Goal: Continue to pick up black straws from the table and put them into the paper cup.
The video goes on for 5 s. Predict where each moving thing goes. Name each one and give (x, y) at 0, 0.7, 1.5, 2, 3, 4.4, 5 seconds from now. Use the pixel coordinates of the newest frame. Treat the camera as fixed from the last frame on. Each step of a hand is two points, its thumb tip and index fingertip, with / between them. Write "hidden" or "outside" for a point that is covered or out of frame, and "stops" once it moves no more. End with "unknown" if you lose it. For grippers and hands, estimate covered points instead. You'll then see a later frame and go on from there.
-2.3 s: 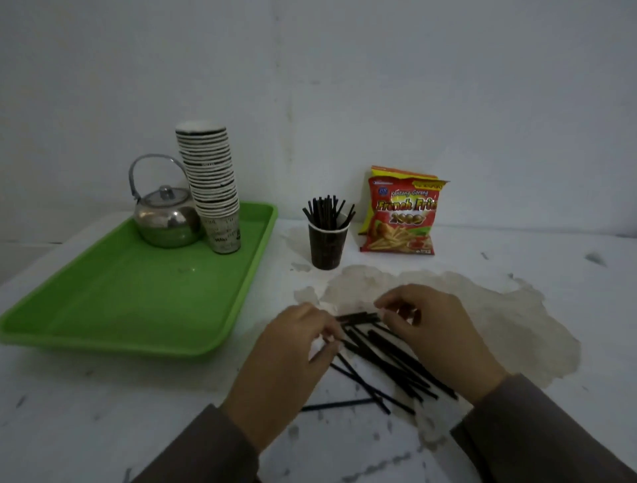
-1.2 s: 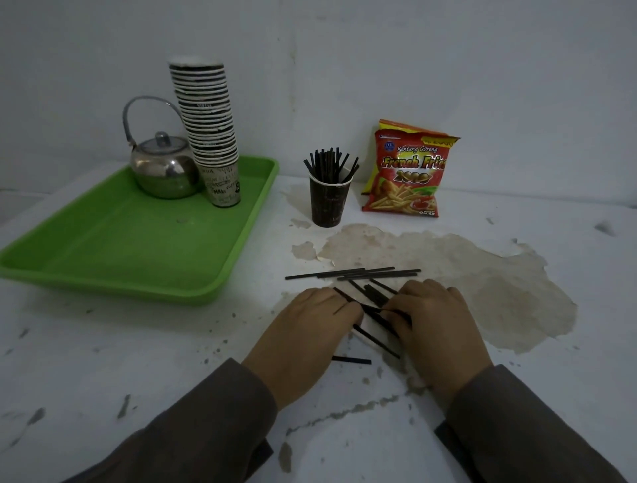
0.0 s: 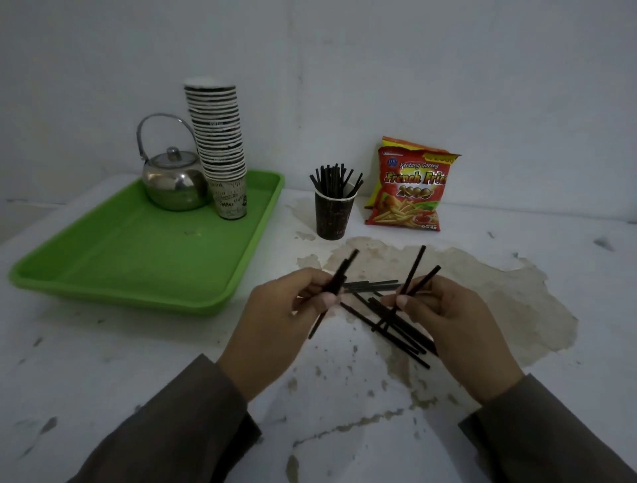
bunch of black straws: (333, 289) (331, 109) (331, 175) hidden hidden hidden hidden
bunch of black straws: (405, 291) (365, 118) (344, 171) hidden hidden hidden hidden
bunch of black straws: (386, 336) (386, 336) (386, 336) (386, 336) (403, 344) (369, 266) (380, 282)
bunch of black straws: hidden (393, 290) (393, 290) (393, 290) (418, 316) (438, 287) (460, 301)
left hand: (334, 291)/(346, 288) (337, 116)/(336, 106) (325, 187)/(335, 163) (313, 162)/(327, 142) (399, 338)/(402, 333) (365, 270)/(377, 246) (382, 266)/(391, 252)
right hand: (396, 293)/(393, 291) (360, 124)/(360, 124) (342, 175)/(339, 152) (363, 159)/(356, 138) (418, 313)/(413, 314) (430, 283)/(421, 274) (459, 263)/(445, 290)

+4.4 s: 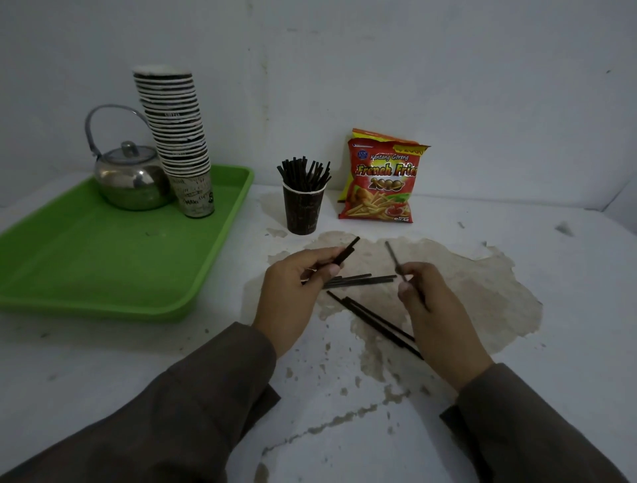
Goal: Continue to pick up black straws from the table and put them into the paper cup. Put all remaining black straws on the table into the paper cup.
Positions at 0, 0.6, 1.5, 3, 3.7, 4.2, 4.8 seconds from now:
bunch of black straws: (336, 261) (348, 277) (295, 115) hidden hidden hidden hidden
bunch of black straws: (406, 279) (427, 293) (324, 123) hidden hidden hidden hidden
bunch of black straws: (383, 323) (383, 323) (383, 323) (383, 323) (367, 318) (364, 314) (421, 305)
pair of black straws: (358, 282) (358, 282) (358, 282) (358, 282) (358, 282) (349, 288) (348, 300)
left hand: (335, 265)/(345, 240) (351, 260)/(360, 246) (296, 99)/(297, 94) (345, 275)/(356, 272) (334, 289)/(351, 275) (328, 284)/(346, 271) (330, 289)/(340, 283)
right hand: (400, 276)/(391, 266) (427, 254)/(414, 282) (320, 110)/(319, 128) (366, 284)/(360, 276) (360, 307)/(363, 308) (359, 304)/(357, 301) (409, 273)/(398, 261)

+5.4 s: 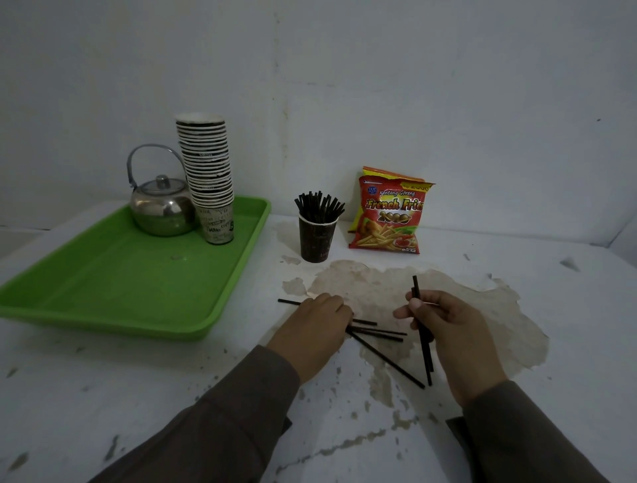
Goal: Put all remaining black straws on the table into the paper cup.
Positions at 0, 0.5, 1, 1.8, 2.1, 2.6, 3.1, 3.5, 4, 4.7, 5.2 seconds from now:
bunch of black straws: (423, 330) (420, 330) (419, 328) (401, 312) (359, 218) (337, 148) (334, 173) (331, 179) (327, 201) hidden hidden
pair of black straws: (358, 330) (356, 330) (357, 291) (390, 309) (349, 219) (327, 138) (321, 173) (319, 182) (319, 198) hidden hidden
left hand: (335, 327)/(343, 324) (329, 318)/(350, 310) (335, 292)/(343, 282) (394, 308)/(401, 316) (353, 225)/(358, 223) (328, 150)/(332, 136) (324, 179)/(325, 173) (322, 189)/(322, 184) (322, 207)/(315, 215) (313, 186)/(311, 188) (333, 307)/(340, 306)
right hand: (412, 296)/(403, 293) (410, 297)/(400, 293) (408, 300)/(400, 296) (393, 292)/(393, 278) (347, 202)/(348, 191) (336, 131)/(331, 128) (331, 162)/(334, 134) (331, 167)/(329, 143) (329, 186)/(322, 166) (338, 184)/(327, 166) (379, 318)/(375, 314)

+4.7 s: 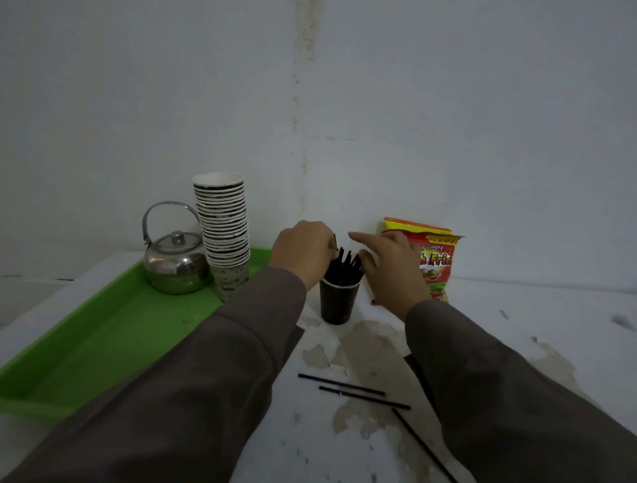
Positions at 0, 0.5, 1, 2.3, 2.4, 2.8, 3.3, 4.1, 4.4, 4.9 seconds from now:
single black straw: (341, 384) (341, 384) (341, 396) (291, 347) (290, 348) (304, 327) (324, 222) (338, 247) hidden hidden
pair of black straws: (392, 416) (392, 416) (400, 404) (337, 346) (359, 325) (379, 307) (357, 230) (349, 262) hidden hidden
left hand: (335, 247)/(333, 248) (362, 391)/(369, 387) (373, 394)/(374, 394) (293, 332)/(289, 318) (292, 331)/(284, 308) (307, 312)/(302, 279) (326, 214)/(319, 188) (339, 252)/(340, 234) (321, 237)/(334, 224) (310, 285)/(305, 246)
right hand: (363, 246)/(350, 226) (418, 409)/(412, 401) (409, 419)/(412, 429) (343, 364)/(335, 355) (363, 337)/(349, 336) (387, 287)/(370, 288) (361, 216)/(355, 211) (349, 247)/(342, 239) (378, 246)/(371, 227) (360, 281)/(375, 257)

